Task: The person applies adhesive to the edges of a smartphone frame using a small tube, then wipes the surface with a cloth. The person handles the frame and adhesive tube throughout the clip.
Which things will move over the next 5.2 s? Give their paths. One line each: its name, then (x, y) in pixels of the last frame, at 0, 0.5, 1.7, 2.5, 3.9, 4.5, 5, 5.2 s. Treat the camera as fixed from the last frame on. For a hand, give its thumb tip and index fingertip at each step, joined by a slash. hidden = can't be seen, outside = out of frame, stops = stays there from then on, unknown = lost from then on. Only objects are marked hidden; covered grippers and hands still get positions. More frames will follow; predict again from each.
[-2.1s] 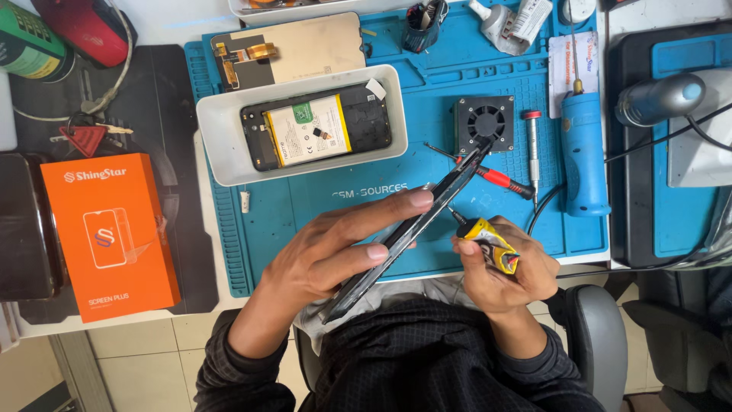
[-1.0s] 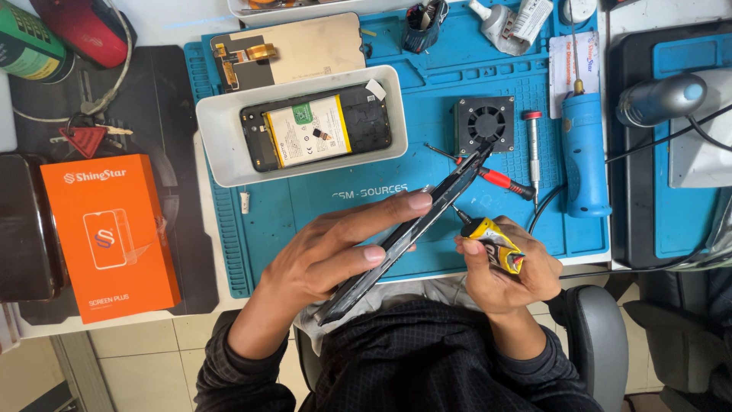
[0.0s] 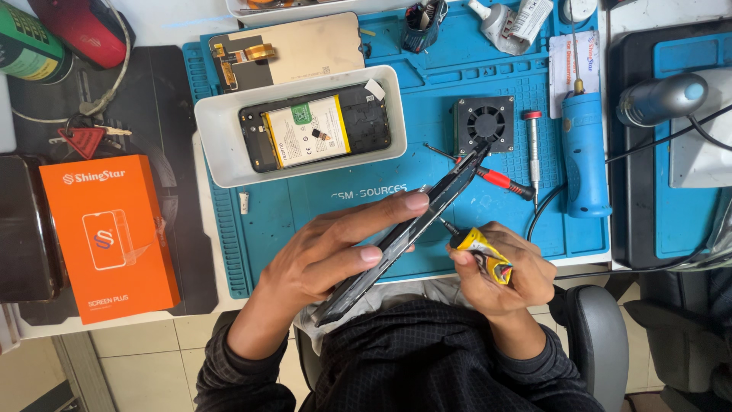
black and silver smartphone frame: (400, 236) (373, 233) (394, 236) stops
yellow adhesive tube: (482, 252) (539, 240) (496, 252) (503, 250) (510, 248) (509, 249) (511, 250) (516, 248)
left hand: (392, 262)/(381, 246) (388, 273)/(325, 228) (409, 255)/(369, 237) stops
right hand: (457, 245)/(479, 240) (511, 246)/(533, 233) (468, 241)/(497, 235) (472, 237)/(502, 231) (480, 236)/(510, 235) (478, 239)/(508, 235) (482, 237)/(512, 236) (487, 239)/(519, 237)

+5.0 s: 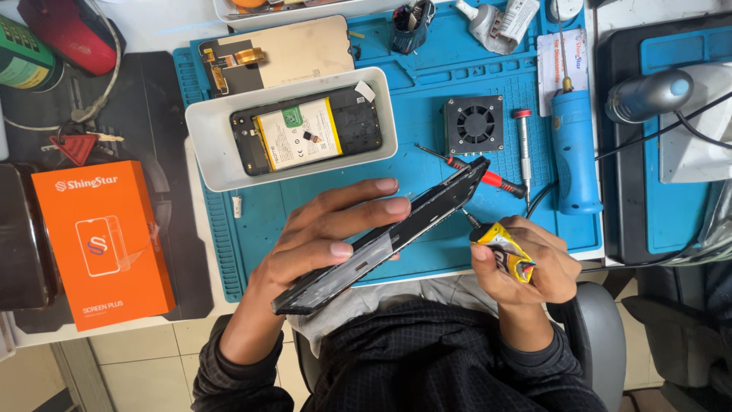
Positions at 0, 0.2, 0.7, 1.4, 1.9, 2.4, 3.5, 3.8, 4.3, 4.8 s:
black and silver smartphone frame: (383, 239) (384, 239) (383, 240) (306, 222) (257, 156) stops
yellow adhesive tube: (503, 250) (508, 247) (508, 247) (518, 245) (441, 278) (399, 266) stops
left hand: (399, 258)/(357, 238) (397, 258)/(357, 237) (397, 259)/(357, 235) (347, 269)/(325, 166) (258, 243)/(296, 126) (248, 241)/(286, 128) (250, 244)/(304, 134) (252, 244)/(305, 134) (252, 242)/(298, 135) (250, 242)/(294, 136)
right hand: (474, 237)/(504, 235) (479, 239)/(511, 236) (482, 238)/(511, 237) (495, 251)/(505, 230) (408, 280)/(442, 252) (376, 259)/(397, 251) stops

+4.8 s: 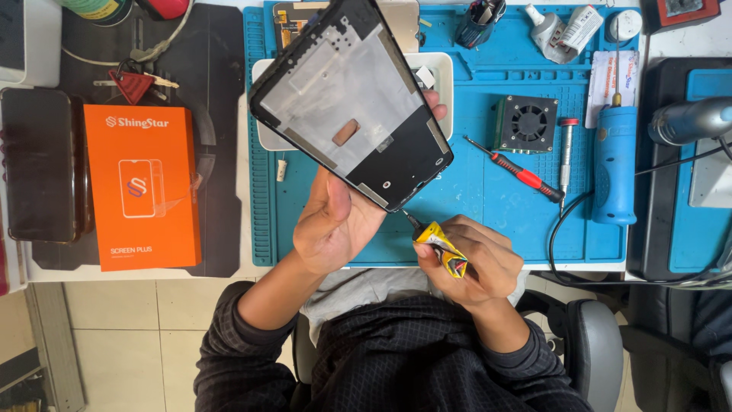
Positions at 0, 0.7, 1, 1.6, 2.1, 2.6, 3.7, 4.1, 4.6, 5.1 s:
yellow adhesive tube: (441, 247) (441, 249) (441, 249) (439, 251) (446, 246) (449, 242) (447, 245) (445, 246) (460, 243) (675, 269)
right hand: (416, 238)/(441, 232) (415, 240)/(442, 235) (415, 238)/(441, 235) (413, 241)/(440, 236) (420, 235)/(444, 230) (423, 231)/(451, 227) (421, 234)/(447, 230) (417, 237)/(443, 233) (432, 235)/(457, 231) (677, 284)/(658, 258)

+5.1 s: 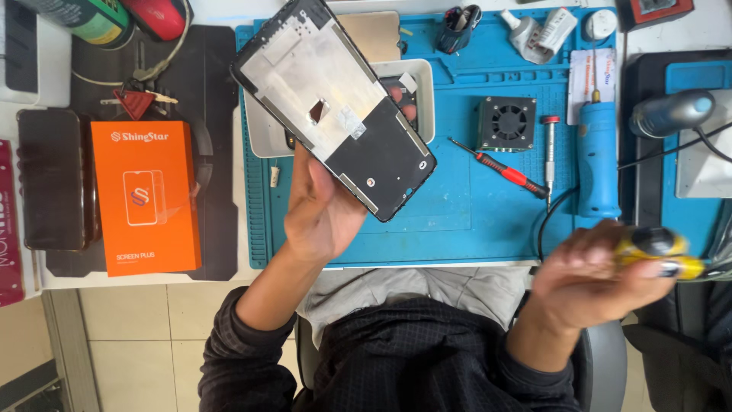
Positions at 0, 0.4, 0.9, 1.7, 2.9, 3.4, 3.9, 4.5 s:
black and silver smartphone frame: (333, 109) (420, 192) (444, 214) (425, 212) stops
yellow adhesive tube: (657, 252) outside (731, 249) (594, 230) (606, 264) (602, 267) (599, 267) (608, 289)
small white tube cap: (274, 177) (274, 177) (274, 177) (274, 177) hidden hidden hidden (523, 285)
left hand: (318, 171)/(352, 91) (446, 241)/(383, 134) (446, 254)/(420, 177) (390, 247)/(343, 173) (517, 266)/(546, 269) (520, 268)/(542, 266) (514, 269)/(540, 266) (497, 268)/(531, 261)
right hand: (659, 266)/(640, 242) outside/(725, 264) outside/(696, 249) (588, 240)/(579, 217) (589, 290)/(558, 240) (582, 292)/(556, 240) (580, 290)/(553, 241) (569, 299)/(565, 245)

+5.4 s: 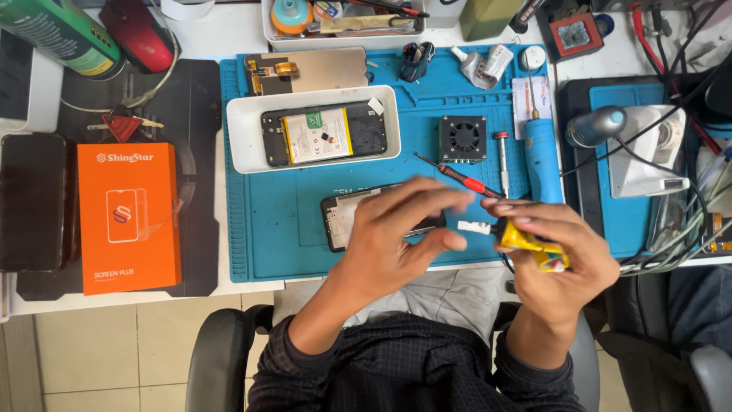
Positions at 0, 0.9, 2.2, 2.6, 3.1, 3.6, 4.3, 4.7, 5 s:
black and silver smartphone frame: (377, 214) (377, 214) (383, 212) (389, 219) (393, 275) (443, 285) (450, 298) stops
yellow adhesive tube: (530, 243) (491, 202) (459, 77) stops
small white tube cap: (474, 228) hidden (429, 84) stops
left hand: (472, 240)/(468, 198) (439, 248)/(440, 220) (344, 257)/(315, 172) (350, 269)/(305, 180) (390, 234)/(428, 228) (390, 223)/(496, 250) (397, 229)/(508, 246) (397, 246)/(500, 249) (392, 244)/(495, 260)
right hand: (509, 229)/(521, 216) (473, 224)/(466, 202) (432, 125)/(442, 55) (425, 242)/(403, 146) (455, 272)/(367, 263) (528, 315)/(553, 209) (542, 310)/(542, 194) (537, 327)/(528, 207) (524, 329)/(507, 215)

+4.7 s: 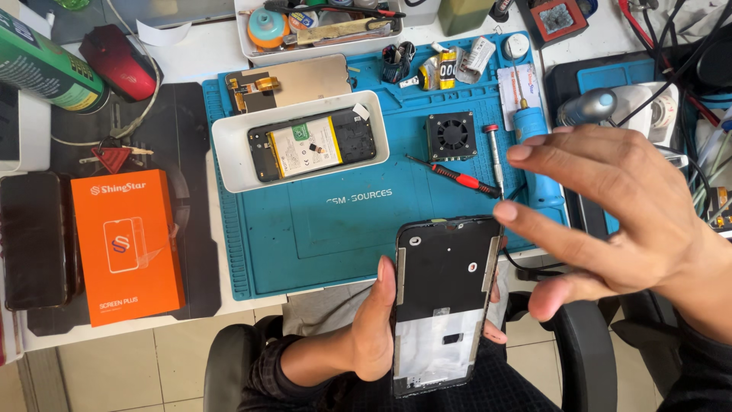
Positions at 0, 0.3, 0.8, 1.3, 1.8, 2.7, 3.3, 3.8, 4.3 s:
left hand: (380, 255)/(488, 247) (375, 253)/(484, 259) (370, 246)/(483, 250) (371, 243)/(486, 256) (372, 243)/(486, 252) (386, 227)/(488, 258) (386, 229)/(489, 244) (391, 231)/(492, 241) (387, 237)/(485, 254)
right hand: (527, 327)/(506, 204) (515, 329)/(487, 214) (523, 326)/(493, 209) (517, 335)/(476, 221) (528, 322)/(503, 191) (552, 313)/(502, 212) (586, 330)/(519, 220) (602, 363)/(527, 224) (571, 348)/(521, 214)

